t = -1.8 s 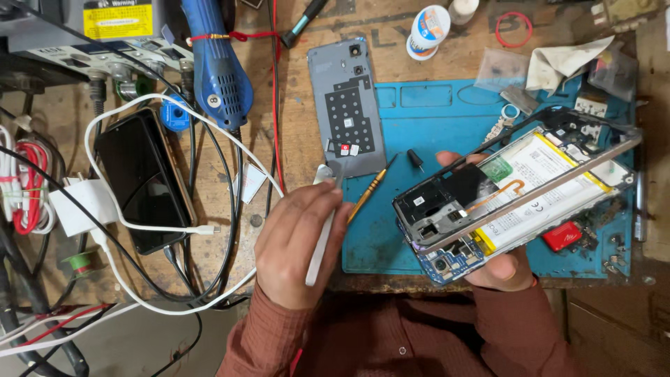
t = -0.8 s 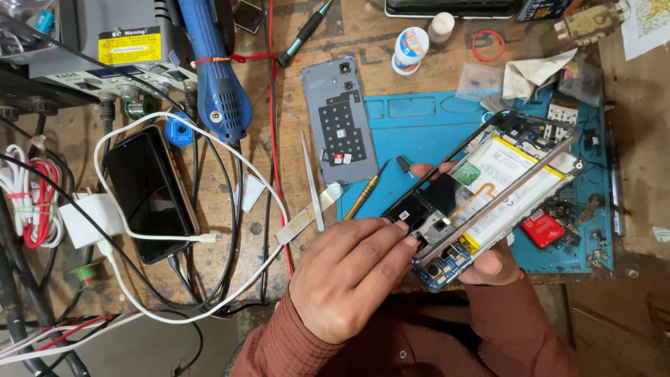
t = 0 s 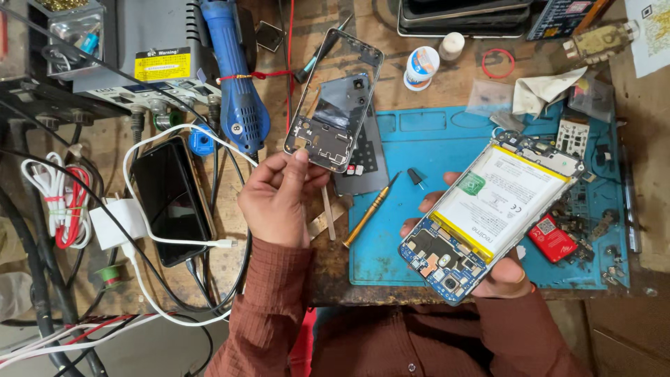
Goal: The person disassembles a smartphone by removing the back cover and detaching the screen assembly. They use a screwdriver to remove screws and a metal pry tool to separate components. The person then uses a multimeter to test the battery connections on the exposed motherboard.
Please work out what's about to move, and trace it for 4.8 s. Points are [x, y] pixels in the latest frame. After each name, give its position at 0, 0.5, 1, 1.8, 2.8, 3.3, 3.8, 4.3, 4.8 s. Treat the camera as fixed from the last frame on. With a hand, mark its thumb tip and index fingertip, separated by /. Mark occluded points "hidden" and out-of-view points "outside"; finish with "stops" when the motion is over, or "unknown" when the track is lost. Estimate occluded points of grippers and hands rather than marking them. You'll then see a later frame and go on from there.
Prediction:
opened smartphone with exposed battery: [491, 215] [484, 209] [481, 203] [461, 214] [449, 234] [436, 235] [451, 255] [491, 266] [531, 251]
phone midframe: [335, 99] [343, 101] [352, 112] stops
small black cap with pin: [416, 177] [416, 177] [416, 177] [416, 177] [416, 177] [416, 177] [416, 177] [435, 175] [444, 155]
left hand: [298, 156]/[303, 154] [310, 146]/[298, 138] [324, 179]/[302, 156] [414, 274]/[363, 183] [458, 323]/[395, 235] [429, 318]/[384, 231] [430, 331]/[403, 252] [412, 219]/[436, 182] [428, 164]/[430, 160]
right hand: [519, 276]/[446, 179] [534, 263]/[440, 170] [526, 242]/[441, 174] [499, 273]/[480, 180] [475, 284]/[464, 253] [448, 299]/[452, 273] [456, 324]/[463, 291] [491, 331]/[502, 299] [528, 320]/[536, 288]

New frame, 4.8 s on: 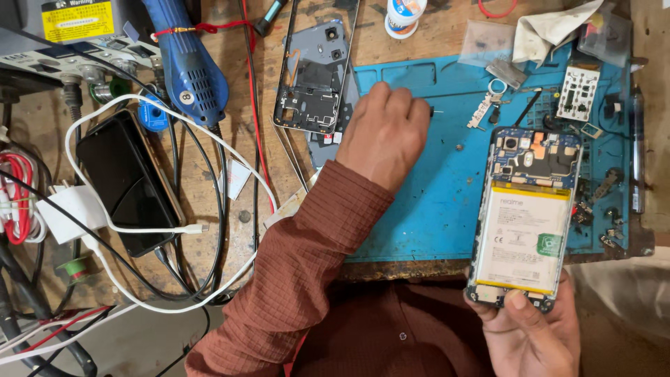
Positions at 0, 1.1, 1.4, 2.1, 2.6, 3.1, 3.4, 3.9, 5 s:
opened smartphone with exposed battery: [526, 218] [606, 190] [590, 190] [563, 197] [538, 206] [543, 206] [523, 211] [503, 216] [462, 229]
gold screwdriver: [341, 186] [341, 186] [341, 186] [341, 186] [341, 186] [341, 186] [341, 186] [341, 186] [347, 142]
flat metal pry tool: [288, 207] [288, 207] [288, 207] [288, 207] [288, 207] [288, 207] [288, 207] [288, 207] [303, 200]
left hand: [412, 124]/[414, 118] [461, 326]/[449, 213] [448, 300]/[426, 197] [436, 257]/[400, 159] [421, 274]/[386, 176] [479, 252]/[455, 146] [448, 247]/[400, 149] [451, 247]/[416, 144] [424, 251]/[402, 155]
right hand: [519, 292]/[528, 257] [586, 280]/[588, 243] [572, 280]/[578, 241] [553, 285]/[558, 242] [533, 286]/[541, 246] [538, 284]/[544, 249] [523, 287]/[531, 243] [508, 289]/[517, 247] [471, 291]/[477, 263]

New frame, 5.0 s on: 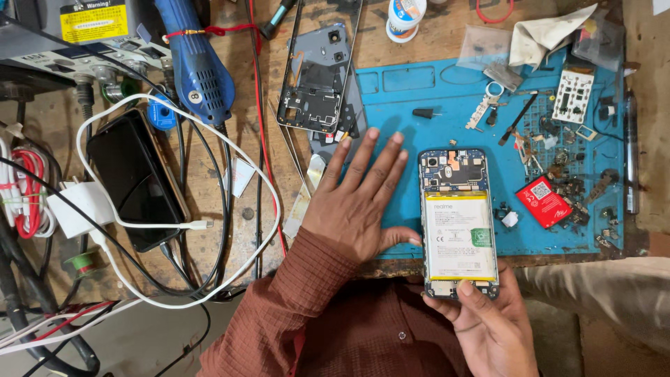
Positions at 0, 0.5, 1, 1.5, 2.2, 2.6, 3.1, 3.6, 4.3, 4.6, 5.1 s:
opened smartphone with exposed battery: [459, 223] [449, 221] [436, 210] [433, 202] [428, 210] [417, 205] [407, 192] stops
gold screwdriver: [344, 137] [336, 152] [326, 165] stops
flat metal pry tool: [304, 195] [309, 170] [298, 199] stops
left hand: [421, 243]/[398, 151] [395, 251]/[352, 163] [412, 263]/[364, 185] [417, 276]/[380, 197] [414, 271]/[367, 187] [410, 283]/[362, 207] [397, 268]/[365, 202] [393, 260]/[366, 206] [386, 260]/[382, 243] [387, 257]/[384, 245] [361, 162]/[353, 166]
right hand: [469, 284]/[474, 256] [454, 283]/[460, 258] [436, 284]/[450, 243] [427, 277]/[456, 207] [427, 286]/[468, 217] [415, 277]/[449, 211] [421, 275]/[443, 220] [424, 270]/[444, 221] stops

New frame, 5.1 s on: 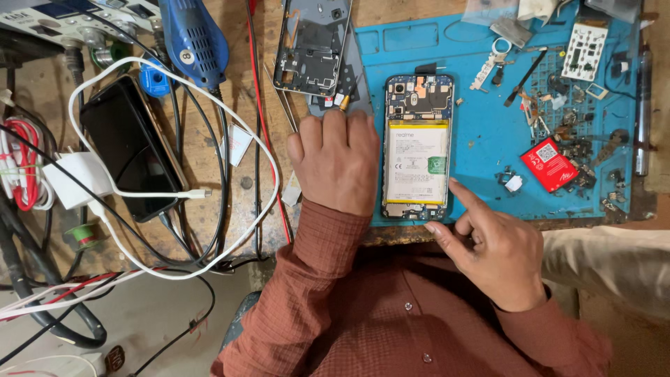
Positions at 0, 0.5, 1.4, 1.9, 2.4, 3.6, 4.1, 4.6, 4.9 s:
left hand: [366, 117]/[357, 121] [371, 161]/[356, 148] [390, 213]/[372, 167] [396, 208]/[379, 169] [397, 200]/[383, 170] [396, 209]/[378, 180] stops
right hand: [432, 229]/[452, 183] [432, 233]/[451, 185] [402, 218]/[419, 166] [411, 217]/[428, 169] [413, 216]/[435, 159] [433, 119]/[435, 101] [435, 114]/[438, 98] [441, 113]/[438, 99] [445, 114]/[444, 107]

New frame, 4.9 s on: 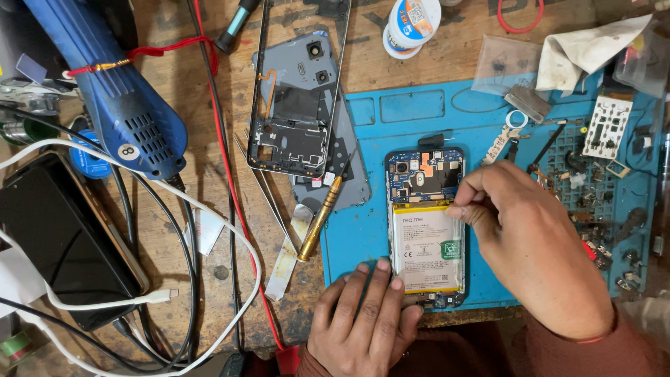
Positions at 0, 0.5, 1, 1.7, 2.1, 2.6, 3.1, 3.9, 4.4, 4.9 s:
right hand: [467, 204]/[467, 197] [456, 210]/[457, 189] [452, 213]/[459, 194] [453, 216]/[452, 194] [453, 217]/[454, 194] [452, 222]/[450, 187] [448, 222]/[447, 196] [457, 216]/[443, 195] [453, 219]/[441, 197] [450, 218]/[440, 192]

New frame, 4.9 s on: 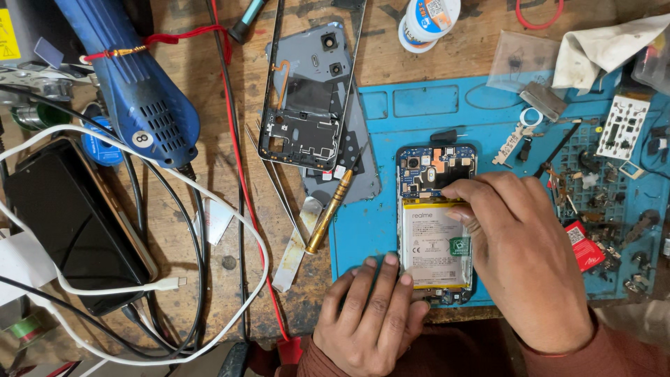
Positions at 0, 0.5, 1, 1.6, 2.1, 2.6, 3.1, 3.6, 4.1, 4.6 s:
right hand: [462, 216]/[453, 190] [477, 223]/[449, 186] [488, 228]/[457, 199] [462, 213]/[457, 191] [476, 222]/[448, 188] [472, 213]/[457, 195] [467, 213]/[454, 190] [465, 213]/[448, 192] [472, 218]/[447, 190] [483, 223]/[449, 189]

